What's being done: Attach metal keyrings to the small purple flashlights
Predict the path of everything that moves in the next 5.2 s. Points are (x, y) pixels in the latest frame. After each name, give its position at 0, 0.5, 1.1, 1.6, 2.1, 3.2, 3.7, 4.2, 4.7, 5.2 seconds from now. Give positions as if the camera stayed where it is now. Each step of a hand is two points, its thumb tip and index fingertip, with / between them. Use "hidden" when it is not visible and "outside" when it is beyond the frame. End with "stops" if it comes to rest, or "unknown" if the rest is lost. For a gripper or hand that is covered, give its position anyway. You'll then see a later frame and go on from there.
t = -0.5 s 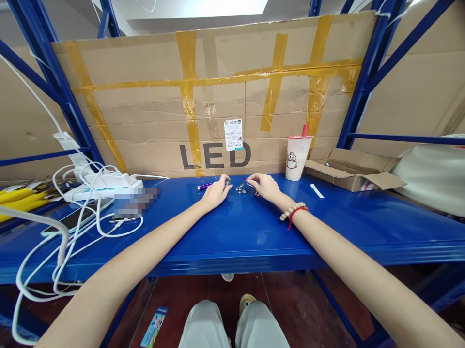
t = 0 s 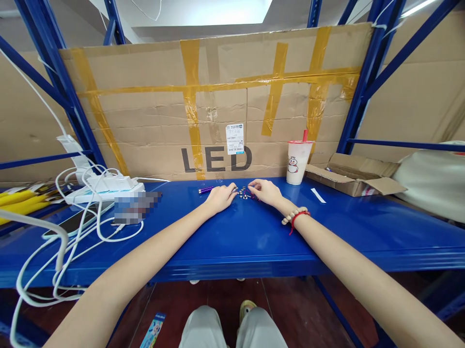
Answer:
purple flashlight tube: (250, 188) (247, 192) (245, 192) (244, 192) (242, 194) (244, 186) (241, 187) (240, 186) (241, 188) (263, 183)
left hand: (237, 192)/(236, 190) (238, 192)/(235, 192) (238, 190)/(236, 189) (235, 191)/(237, 190) (235, 191)/(237, 190) (239, 193)/(238, 190) (239, 191)/(238, 186) (237, 188)/(235, 191) (240, 196)/(238, 192) (230, 192)/(225, 183)
right hand: (249, 187)/(248, 187) (252, 192)/(252, 195) (241, 196)/(239, 194) (243, 197)/(237, 191) (238, 197)/(239, 198) (242, 184)/(240, 188) (238, 186)/(236, 189) (239, 186)/(235, 186) (237, 191)/(232, 186) (270, 179)/(266, 180)

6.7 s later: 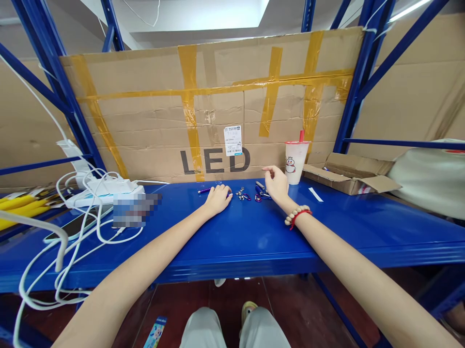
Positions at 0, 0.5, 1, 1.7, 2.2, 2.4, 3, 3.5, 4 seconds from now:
small purple flashlight with silver end: (230, 194) (229, 194) (229, 194) (235, 192) (240, 189) stops
right hand: (269, 172)/(263, 170) (266, 184)/(268, 182) (262, 188)/(257, 188) (242, 185)/(240, 186) (272, 185)/(279, 188) unknown

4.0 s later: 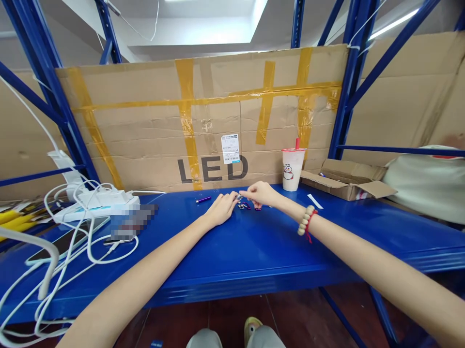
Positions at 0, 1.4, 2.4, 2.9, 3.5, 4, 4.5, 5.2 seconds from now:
right hand: (238, 195)/(251, 203) (241, 194)/(239, 191) (268, 192)/(267, 192) (271, 200)/(268, 200) (267, 200)/(269, 198) (266, 200)/(270, 199) (240, 193)/(238, 192) (250, 184)/(250, 186)

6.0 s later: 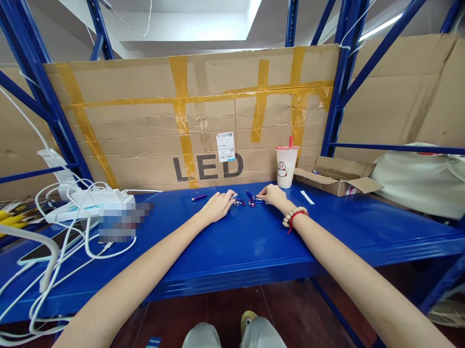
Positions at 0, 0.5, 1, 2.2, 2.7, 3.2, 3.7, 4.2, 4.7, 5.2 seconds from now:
silver keyring with clasp: hidden hidden hidden hidden hidden (268, 200) (266, 196) (242, 193) (237, 203) (236, 202)
right hand: (257, 197)/(259, 197) (259, 197)/(260, 197) (258, 198)/(260, 197) (234, 192)/(234, 192) (246, 186)/(244, 186) (262, 198)/(267, 196) (261, 191)/(261, 188) (240, 184)/(239, 181) (230, 198)/(229, 190) (232, 195)/(230, 186)

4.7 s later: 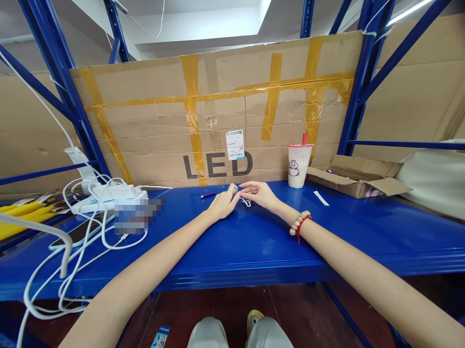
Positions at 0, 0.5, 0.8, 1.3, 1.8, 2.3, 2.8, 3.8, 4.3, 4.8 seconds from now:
silver keyring with clasp: (246, 201) (244, 200) (246, 201) (245, 201) (242, 198) (242, 196) (236, 193) stops
left hand: (240, 193)/(238, 195) (242, 197)/(241, 196) (243, 199)/(242, 197) (246, 205)/(244, 197) (247, 206)/(242, 195) (242, 201)/(240, 194) (239, 195)/(236, 191) (242, 194)/(238, 193) (244, 195)/(237, 193) (245, 201)/(240, 194)
right hand: (239, 196)/(238, 188) (241, 193)/(239, 184) (241, 195)/(240, 187) (239, 195)/(239, 190) (239, 194)/(236, 188) (243, 191)/(239, 187) (239, 197)/(235, 193) (241, 200)/(239, 198) stops

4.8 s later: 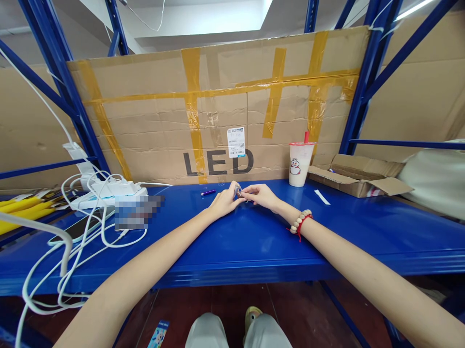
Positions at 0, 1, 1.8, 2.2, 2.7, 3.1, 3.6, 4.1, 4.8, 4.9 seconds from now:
left hand: (245, 199)/(241, 191) (242, 197)/(243, 193) (243, 194)/(241, 194) (242, 190)/(239, 192) (243, 195)/(242, 194) (243, 193)/(244, 191) (243, 190)/(244, 189) stops

